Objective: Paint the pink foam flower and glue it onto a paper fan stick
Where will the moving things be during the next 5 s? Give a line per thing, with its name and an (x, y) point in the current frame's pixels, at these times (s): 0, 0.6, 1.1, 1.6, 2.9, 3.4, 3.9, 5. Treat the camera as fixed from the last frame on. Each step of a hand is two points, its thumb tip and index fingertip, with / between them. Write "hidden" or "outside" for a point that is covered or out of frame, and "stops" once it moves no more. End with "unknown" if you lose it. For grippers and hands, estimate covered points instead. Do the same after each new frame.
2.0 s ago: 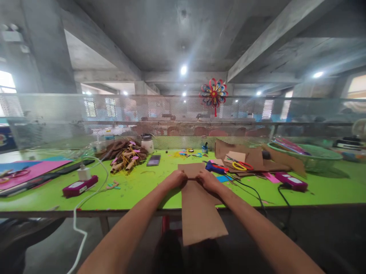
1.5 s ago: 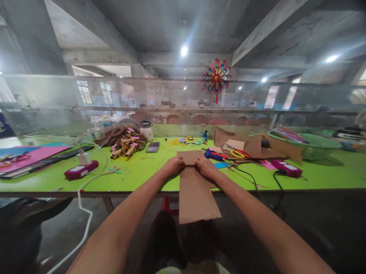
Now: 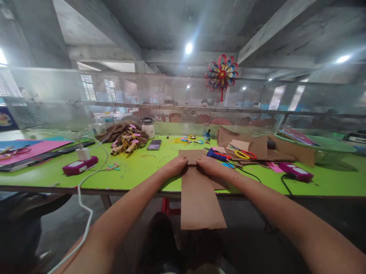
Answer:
brown kraft paper strip: (200, 196) (196, 199) (195, 198) (195, 198) (199, 200) (201, 204) stops
left hand: (186, 165)/(186, 166) (184, 165)/(186, 165) (184, 165)/(184, 166) (184, 154)/(186, 159) (190, 160)/(185, 166) (191, 163)/(188, 167) (192, 163)/(188, 168) (188, 165)/(184, 168)

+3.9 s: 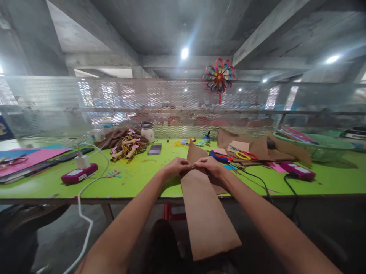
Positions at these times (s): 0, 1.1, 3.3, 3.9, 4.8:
brown kraft paper strip: (206, 210) (204, 208) (188, 196) (201, 203) (202, 200)
left hand: (194, 166)/(190, 171) (191, 168)/(187, 171) (192, 168)/(191, 167) (190, 169)/(192, 169) (187, 170)/(192, 172)

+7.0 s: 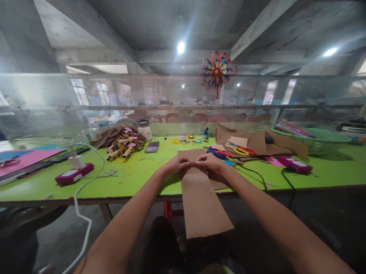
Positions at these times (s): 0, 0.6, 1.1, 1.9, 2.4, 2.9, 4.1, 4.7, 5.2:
brown kraft paper strip: (202, 202) (201, 203) (200, 201) (198, 197) (196, 198) (203, 210) (195, 204) stops
left hand: (192, 164)/(189, 169) (193, 165)/(192, 169) (189, 166)/(186, 170) (188, 164)/(183, 170) (186, 158)/(185, 163) (193, 166)/(195, 167) (189, 168)/(189, 169) (192, 169)/(190, 169) (188, 169)/(189, 169)
right hand: (195, 164)/(197, 166) (194, 166)/(194, 168) (198, 165)/(199, 167) (199, 162)/(203, 165) (204, 152)/(202, 155) (200, 164)/(196, 164) (198, 169)/(196, 169) (194, 169)/(197, 169) (198, 169)/(199, 170)

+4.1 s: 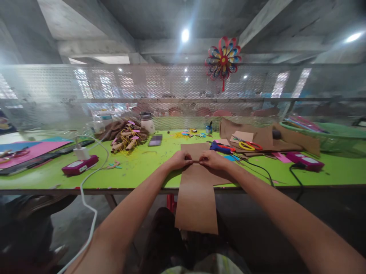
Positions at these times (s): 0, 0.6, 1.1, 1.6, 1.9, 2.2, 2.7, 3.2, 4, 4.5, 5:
brown kraft paper strip: (197, 197) (197, 195) (198, 196) (196, 195) (195, 196) (198, 198) (204, 193) (197, 194) (201, 192) (207, 189) (209, 191)
right hand: (201, 163)/(199, 163) (197, 163)/(199, 163) (201, 163)/(202, 164) (204, 163)/(203, 165) (207, 166)/(204, 166) (206, 164)/(204, 166) (198, 156)/(198, 157) (199, 151)/(203, 160) (202, 157)/(204, 159) (204, 155)/(206, 157) (203, 154)/(207, 156)

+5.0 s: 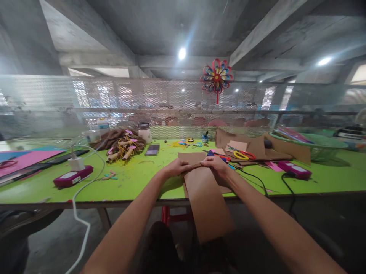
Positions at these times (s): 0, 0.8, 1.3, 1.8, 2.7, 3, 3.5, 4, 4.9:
brown kraft paper strip: (207, 202) (207, 195) (196, 188) (188, 182) (200, 202) (201, 202) (202, 187) (203, 198) (210, 202)
left hand: (194, 167)/(184, 174) (192, 164)/(193, 168) (190, 171)/(190, 173) unknown
right hand: (201, 164)/(204, 166) (200, 167)/(193, 160) unknown

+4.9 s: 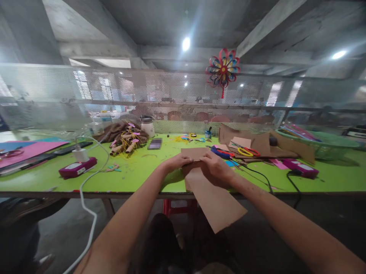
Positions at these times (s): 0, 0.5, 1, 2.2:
brown kraft paper strip: (213, 196) (208, 198) (202, 197) (198, 198)

